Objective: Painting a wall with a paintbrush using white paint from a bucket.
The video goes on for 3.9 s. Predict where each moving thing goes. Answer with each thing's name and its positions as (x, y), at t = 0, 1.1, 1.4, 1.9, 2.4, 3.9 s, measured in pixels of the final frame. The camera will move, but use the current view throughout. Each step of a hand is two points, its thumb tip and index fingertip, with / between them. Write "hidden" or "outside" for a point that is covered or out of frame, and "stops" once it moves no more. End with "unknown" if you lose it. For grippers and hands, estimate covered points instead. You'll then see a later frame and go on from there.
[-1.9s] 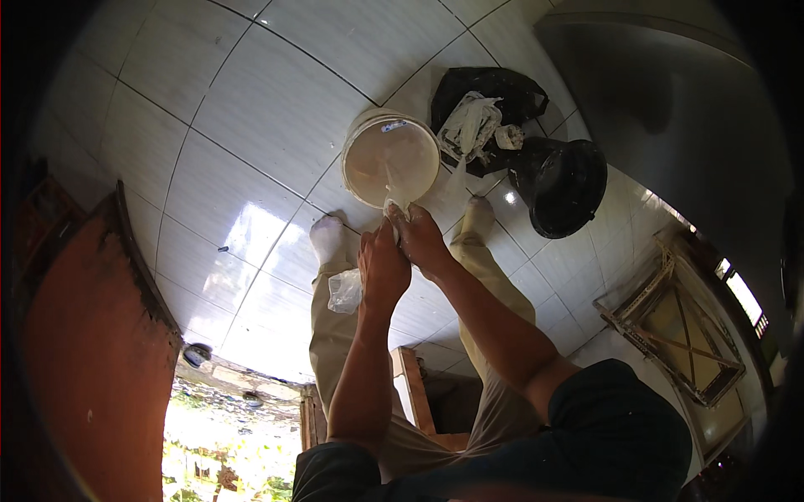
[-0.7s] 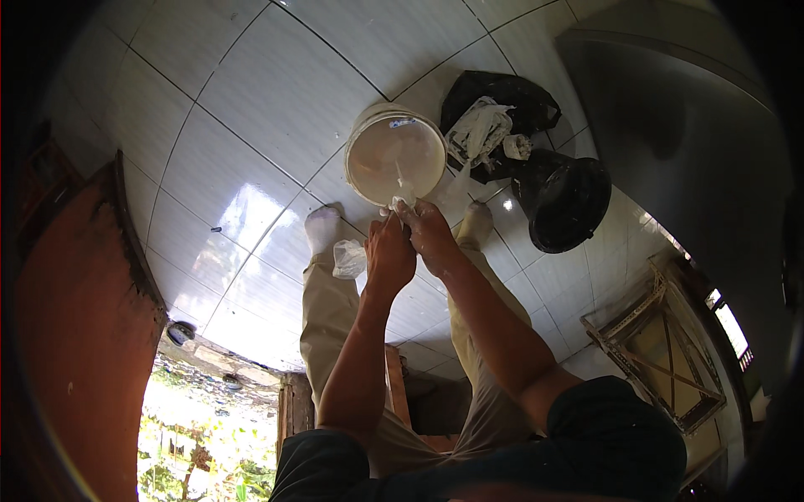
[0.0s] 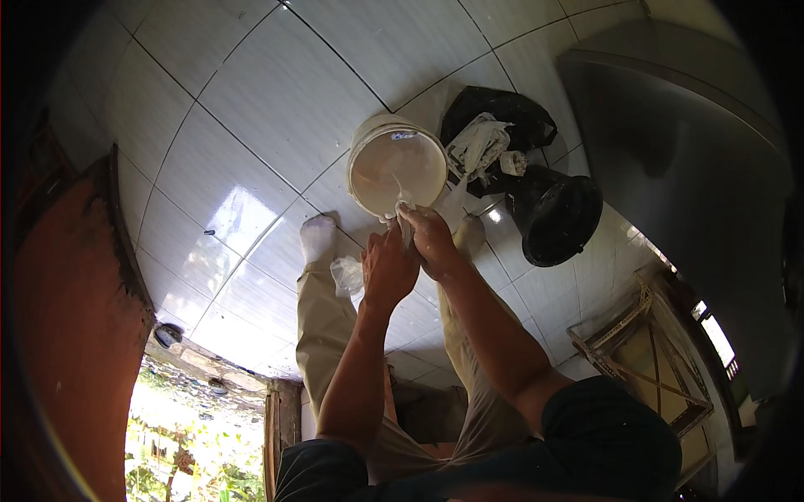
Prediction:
clear plastic bag of paint: (401, 226) (403, 226) (400, 223) (400, 220) (396, 219) (403, 209)
left hand: (414, 246)/(401, 235) (409, 241)/(403, 234) (407, 238)/(402, 234) (405, 246)/(401, 236) (408, 245)/(405, 233) (414, 233)/(412, 216)
right hand: (404, 205)/(392, 211) (399, 220)/(396, 227) (398, 221)/(396, 227) (396, 216)/(396, 231) (400, 204)/(396, 221) (406, 194)/(402, 206)

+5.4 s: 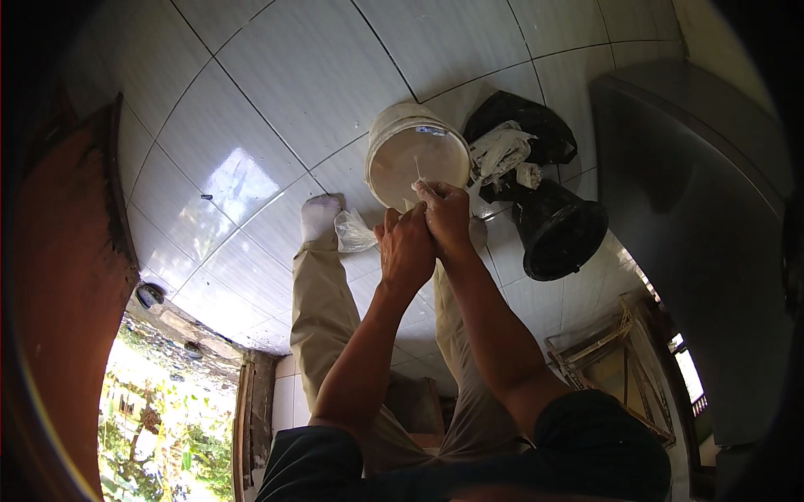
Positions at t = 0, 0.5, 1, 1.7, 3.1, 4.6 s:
white paint bucket: (417, 157) (417, 157) (417, 157) (417, 157) (468, 223) (457, 214)
clear plastic bag of paint: (412, 207) (411, 205) (459, 233) (504, 153) stops
small paint-stained clear cup: (529, 176) (529, 176) (529, 176) (520, 173) (538, 217) (503, 244)
left hand: (426, 235)/(426, 213) (417, 234)/(410, 220) (463, 244)/(457, 233) (473, 181)/(470, 160) (438, 249)/(426, 234) (432, 244)/(421, 231)
right hand: (417, 185)/(414, 191) (415, 185)/(411, 188) (490, 211)/(487, 203) (507, 177)/(525, 179) (521, 221)/(542, 208) (485, 248)/(512, 228)

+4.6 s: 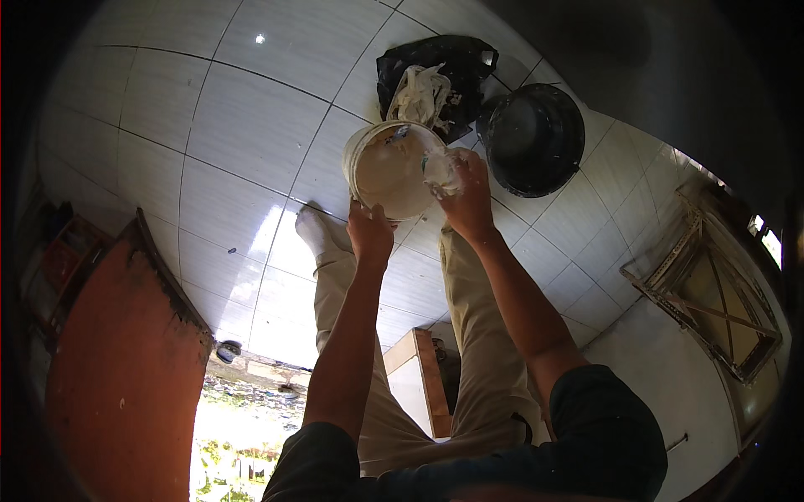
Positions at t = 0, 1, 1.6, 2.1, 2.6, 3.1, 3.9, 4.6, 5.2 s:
white paint bucket: (394, 169) (390, 166) (396, 182) (612, 455) (686, 470) outside (672, 421) (719, 371) (723, 367)
blue-handled paintbrush: (398, 134) (398, 134) (398, 134) (398, 134) (398, 134) outside (673, 494) (726, 429) (725, 425)
small paint-stained clear cup: (441, 172) (463, 113) (454, 73) (454, 73) (454, 73) (454, 73) hidden hidden hidden
left hand: (381, 205)/(375, 199) (374, 203)/(368, 199) (367, 236)/(357, 218) outside/(455, 369) outside/(656, 493) outside (699, 428)/(688, 427) (735, 376)/(726, 375) (745, 366)/(736, 368)
right hand: (434, 186)/(446, 154) (448, 121)/(471, 101) (434, 155)/(442, 131) unknown

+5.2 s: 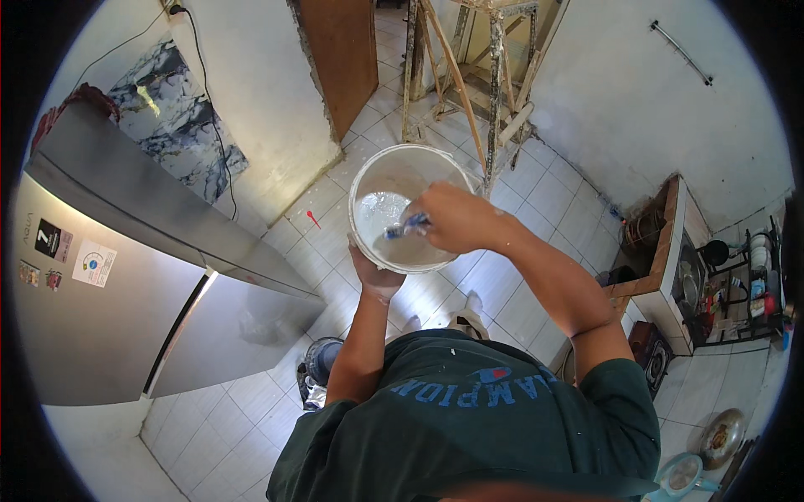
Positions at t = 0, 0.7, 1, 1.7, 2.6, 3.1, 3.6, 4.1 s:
white paint bucket: (410, 207) (469, 198) (490, 197) (510, 199) (592, 251) (599, 279) (596, 283) (586, 269)
blue-handled paintbrush: (407, 227) (460, 218) (478, 215) (502, 198) (585, 256) (589, 284) (588, 286) (574, 278)
left hand: (352, 234)/(382, 211) (445, 223)/(442, 195) (483, 240)/(461, 195) (504, 246)/(489, 200) (549, 230)/(578, 246) (556, 252)/(582, 273) (551, 250)/(578, 273) (539, 243)/(569, 263)
right hand: (430, 225)/(415, 220) (479, 228)/(466, 221) (493, 219)/(487, 208) (515, 212)/(508, 201) (591, 266)/(594, 258) (598, 303)/(596, 292) (593, 301)/(593, 290) (578, 284)/(578, 270)

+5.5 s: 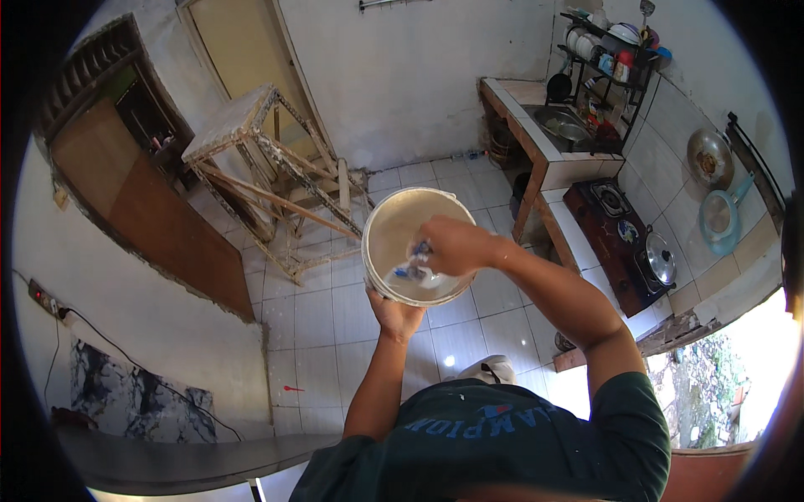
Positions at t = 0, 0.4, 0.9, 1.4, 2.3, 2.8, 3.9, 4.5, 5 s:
white paint bucket: (418, 246) (416, 252) (407, 255) (401, 263) (409, 260) (395, 263) (398, 257) (391, 259) (388, 258)
blue-handled paintbrush: (413, 265) (402, 258) (402, 239) (388, 235) (400, 235) (401, 267) (379, 268) (362, 268) (379, 285)
left hand: (373, 272)/(403, 251) (374, 276)/(395, 256) (367, 282)/(392, 260) (362, 290)/(383, 269) (361, 280)/(381, 260) (354, 289)/(373, 268) (352, 283)/(372, 262) stops
right hand: (419, 263)/(419, 256) (421, 262)/(412, 252) (420, 254)/(409, 248) (411, 258)/(398, 248) (414, 250)/(407, 242) (420, 264)/(405, 261) (400, 267)/(390, 263) (391, 272)/(380, 266) (399, 278)/(389, 276)

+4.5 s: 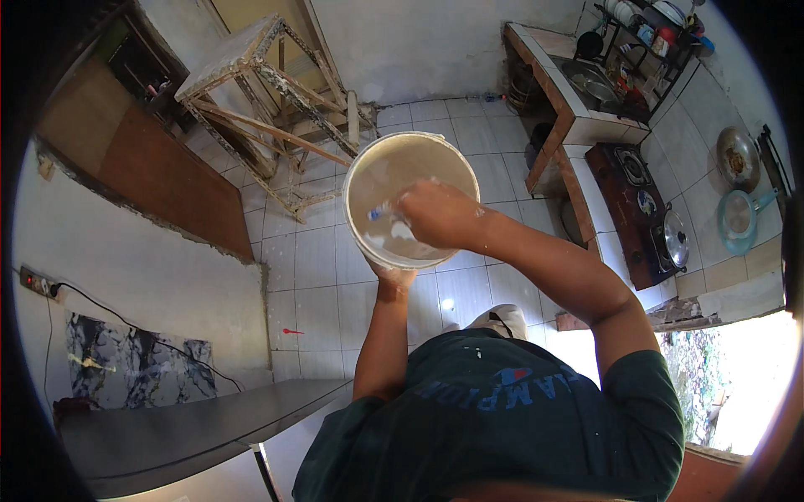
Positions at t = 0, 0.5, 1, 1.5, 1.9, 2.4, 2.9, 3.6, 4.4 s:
white paint bucket: (411, 201) (409, 199) (404, 208) (414, 204) (406, 200) (417, 211) (427, 215) (509, 226) (622, 296)
blue-handled paintbrush: (383, 211) (401, 230) (402, 208) (381, 214) (385, 229) (398, 246) (412, 250) (524, 201) (643, 286)
left hand: (364, 234)/(385, 207) (362, 230)/(385, 205) (361, 237)/(382, 213) (358, 235)/(383, 212) (355, 232)/(377, 209) (370, 240)/(394, 219) (377, 237)/(401, 218) (458, 221)/(482, 212) (591, 267)/(610, 271)
right hand: (416, 217)/(403, 209) (425, 224)/(412, 221) (423, 214)/(413, 209) (408, 220)/(397, 218) (414, 225)/(404, 223) (422, 237)/(409, 237) (432, 246)/(422, 240) (538, 227)/(527, 213) (647, 307)/(645, 294)

